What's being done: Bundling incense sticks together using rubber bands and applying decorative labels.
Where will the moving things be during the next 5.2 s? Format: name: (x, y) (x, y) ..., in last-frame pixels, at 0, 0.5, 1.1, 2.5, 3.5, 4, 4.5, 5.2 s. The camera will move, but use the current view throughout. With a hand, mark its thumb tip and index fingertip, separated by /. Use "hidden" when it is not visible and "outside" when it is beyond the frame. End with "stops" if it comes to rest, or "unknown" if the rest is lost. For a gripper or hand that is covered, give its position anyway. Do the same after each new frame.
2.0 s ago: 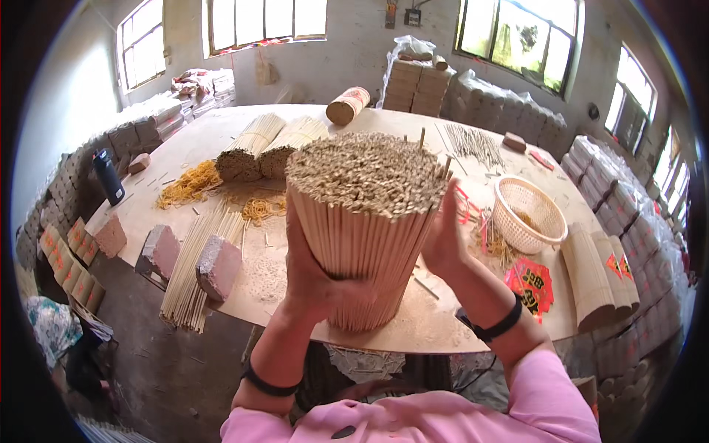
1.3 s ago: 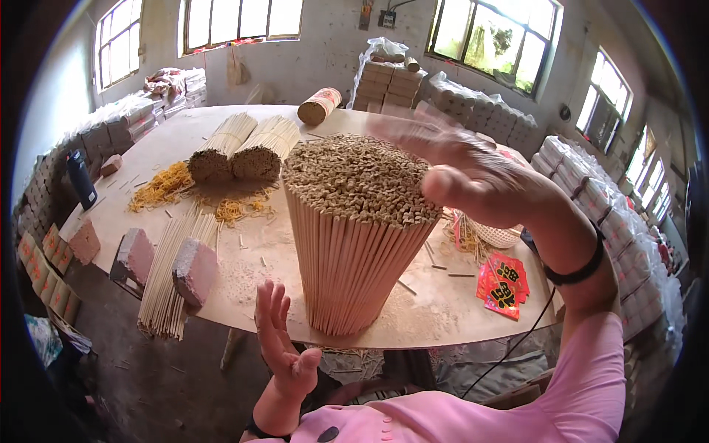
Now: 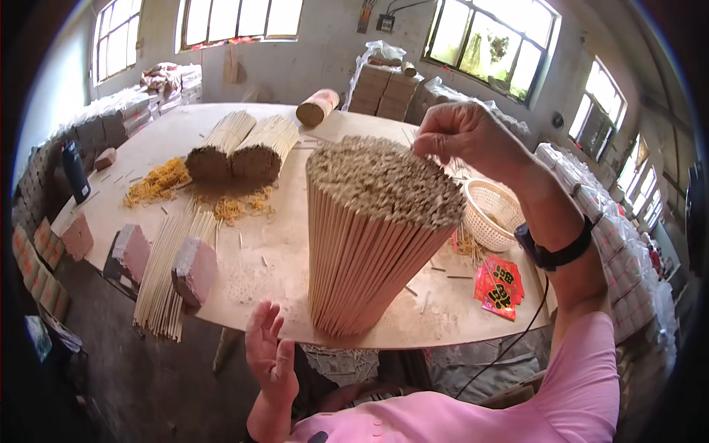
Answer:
red ribbon with yellow marks: (455, 237) (455, 237) (455, 237) (446, 215) (387, 311) (377, 305) (372, 299) (361, 302)
left hand: (285, 340)/(260, 304) (312, 329)/(248, 244) (337, 313)/(325, 227) (244, 210)/(240, 200) (384, 321)/(369, 298) (383, 302)/(380, 293) (379, 297)/(386, 289) (345, 317)/(340, 308)
right hand: (415, 148)/(420, 151) (544, 175)/(478, 172) (382, 302)/(385, 201) (366, 208)/(366, 211) (382, 346)/(391, 332) (395, 353)/(406, 335) (379, 327)/(401, 296) (406, 304)/(414, 296)

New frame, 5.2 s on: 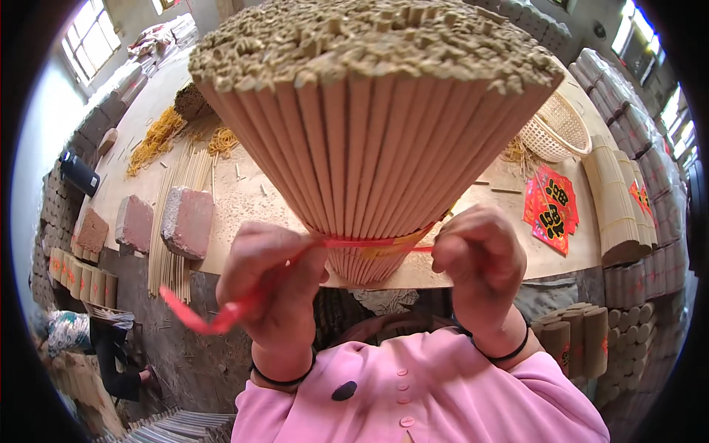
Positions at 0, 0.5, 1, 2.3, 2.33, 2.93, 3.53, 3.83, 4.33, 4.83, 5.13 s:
large bundle of incense sticks: (371, 150) (371, 150) (399, 139) (356, 216) stops
red ribbon with yellow marks: (366, 244) (431, 268) hidden (445, 159) stops
small handful of incense sticks: hidden hidden hidden hidden hidden hidden (129, 221) (331, 318) (577, 327) (559, 165) (463, 93)
yellow rubber band: hidden hidden hidden (349, 169) (349, 169) (349, 169) (349, 169) (349, 169) (349, 169) (349, 169) (363, 174)
left hand: (331, 280)/(316, 273) (403, 372)/(419, 318) (373, 276)/(272, 139) (165, 239)/(158, 237) (165, 239)/(158, 238) (163, 232)/(155, 232) (138, 218)/(141, 224) (307, 380)/(324, 335) (540, 391)/(555, 338) (313, 176)/(313, 164) (328, 179)/(331, 178)
right hand: (424, 258)/(437, 243) (541, 274)/(522, 260) (514, 122)/(496, 92) (470, 206)/(472, 184) (470, 208)/(471, 187) (458, 216)/(457, 199) (458, 205)/(457, 191) (500, 334)/(448, 237) (671, 209)/(638, 198) (558, 145)/(555, 149) (490, 50)/(486, 56)

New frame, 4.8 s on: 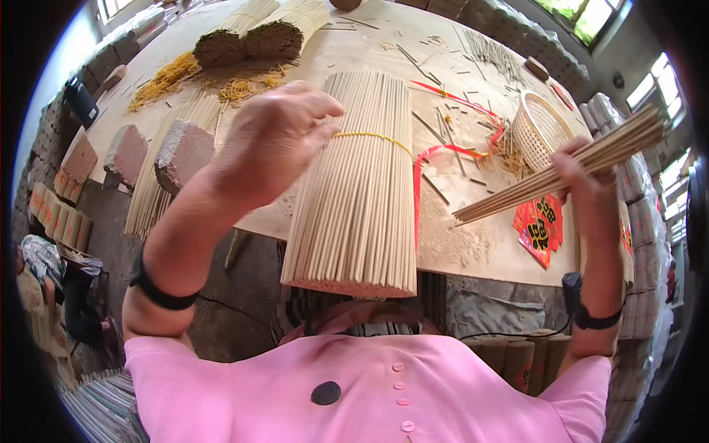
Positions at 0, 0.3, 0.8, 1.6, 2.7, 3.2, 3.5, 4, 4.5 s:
large bundle of incense sticks: (360, 183) (360, 183) (360, 183) (360, 183) (378, 190) (369, 202) (373, 206) (369, 201) (383, 194)
small handful of incense sticks: (559, 172) (482, 94) (379, 135) (363, 174) hidden hidden hidden hidden hidden
yellow rubber band: (371, 135) (376, 142) (379, 145) (381, 158) (379, 136) (371, 141) (371, 142) (384, 141) (395, 141)
left hand: (333, 127)/(336, 117) (344, 137)/(347, 137) (345, 139)/(354, 125) (355, 161)/(353, 156) (384, 170)/(314, 137) (336, 330)/(335, 318) (338, 314)/(332, 293) (336, 317)/(328, 293) (324, 302)/(307, 274)
right hand: (562, 154)/(558, 158) (515, 62)/(510, 66) (400, 82)/(402, 87) (400, 41)/(388, 64) (455, 156)/(431, 149) (396, 326)/(401, 299) (399, 326)/(417, 283) (376, 324)/(396, 277) (356, 280)/(369, 272)

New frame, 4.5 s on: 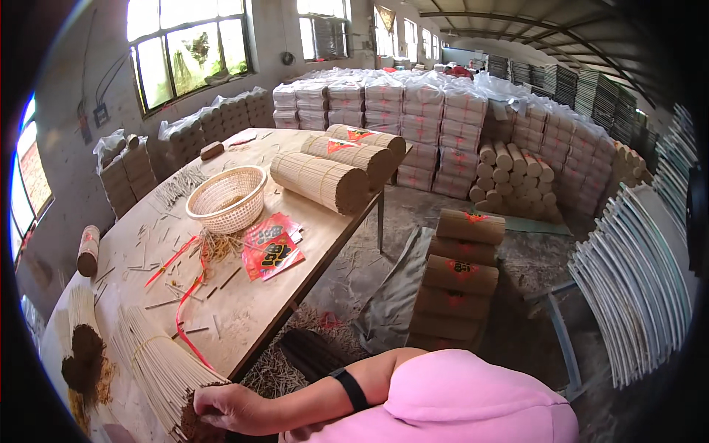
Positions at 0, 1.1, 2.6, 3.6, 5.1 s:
large bundle of incense sticks: (166, 371) (175, 378) (175, 378) (175, 378) (178, 391)
left hand: outside/(199, 440) (217, 441)/(194, 439) (213, 434)/(192, 432) outside outside
right hand: (211, 419)/(206, 409) (247, 403)/(242, 399) (240, 406)/(238, 403) (255, 392)/(243, 387) (239, 400)/(216, 385)

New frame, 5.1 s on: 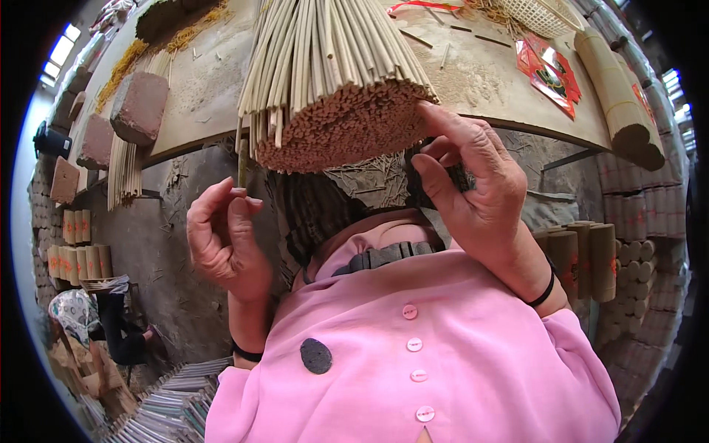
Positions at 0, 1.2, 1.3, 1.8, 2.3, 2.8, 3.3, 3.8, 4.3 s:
large bundle of incense sticks: (332, 66) (318, 58) (315, 70) (302, 46) (294, 45) (311, 27) (311, 48) (342, 16) (341, 27)
red ribbon with yellow marks: (427, 6) (427, 6) (427, 6) (427, 6) (427, 6) (427, 6) outside outside outside
yellow rubber band: hidden (302, 5) (301, 18) (294, 6) (282, 12) outside (295, 13) outside (334, 0)
left hand: (233, 201)/(221, 184) (227, 32)/(272, 32) (213, 60)/(250, 57) (259, 3)/outside outside/(219, 11) (227, 37)/(247, 43) (196, 93)/(216, 86) (269, 24)/(288, 33) outside/(282, 34)
right hand: (423, 158)/(428, 111) outside/(379, 4) (381, 27)/(376, 9) outside outside outside/(364, 5) outside outside outside

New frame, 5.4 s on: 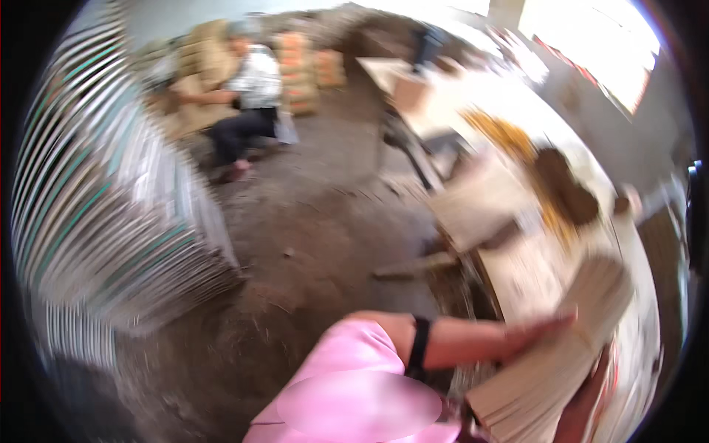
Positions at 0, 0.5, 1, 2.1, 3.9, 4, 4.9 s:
large bundle of incense sticks: (559, 354) (619, 351) (625, 343) (611, 339) (632, 357) (630, 354) (613, 341)
yellow rubber band: hidden hidden hidden hidden (591, 381) (591, 382) (578, 372)
left hand: (571, 306)/(574, 330) (633, 322)/(647, 279) (645, 335)/(652, 275) (609, 369)/(624, 255) (622, 373)/(651, 279) (625, 363)/(647, 266) (579, 387)/(607, 306)
right hand: (611, 345)/(589, 330) (647, 379)/(650, 337) (636, 335)/(661, 317) (627, 346)/(621, 336) unknown

